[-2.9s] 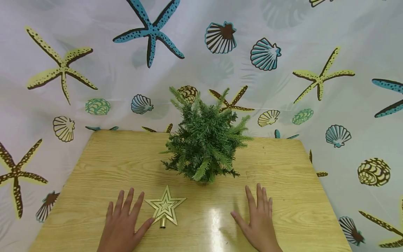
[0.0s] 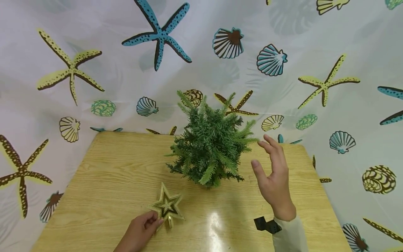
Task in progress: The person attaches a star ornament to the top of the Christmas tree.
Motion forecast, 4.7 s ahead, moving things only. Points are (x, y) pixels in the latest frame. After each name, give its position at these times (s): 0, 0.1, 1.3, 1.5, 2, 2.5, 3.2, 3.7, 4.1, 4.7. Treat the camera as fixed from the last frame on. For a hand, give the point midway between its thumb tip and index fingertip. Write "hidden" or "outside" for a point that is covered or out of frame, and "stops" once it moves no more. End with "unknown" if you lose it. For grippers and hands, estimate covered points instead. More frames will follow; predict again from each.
gold star tree topper: (167, 205) (167, 204) (156, 180) (159, 175) (163, 160) (169, 142) (187, 112) (196, 99) (207, 88) (214, 93)
left hand: (156, 212) (156, 210) (151, 190) (153, 186) (155, 173) (161, 160) (175, 132) (183, 120) (191, 110) (196, 109)
right hand: (239, 147) (239, 146) (229, 123) (226, 121) (215, 115) (209, 117) (205, 121) stops

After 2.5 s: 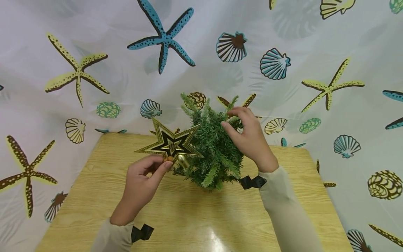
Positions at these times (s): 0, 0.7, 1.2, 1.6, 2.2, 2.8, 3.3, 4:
gold star tree topper: (173, 144) (190, 115) (200, 101) (211, 91) (217, 96) (221, 99) (221, 100) (221, 104)
left hand: (164, 161) (178, 134) (187, 123) (195, 113) (199, 111) (200, 113) stops
right hand: (212, 119) (208, 124) stops

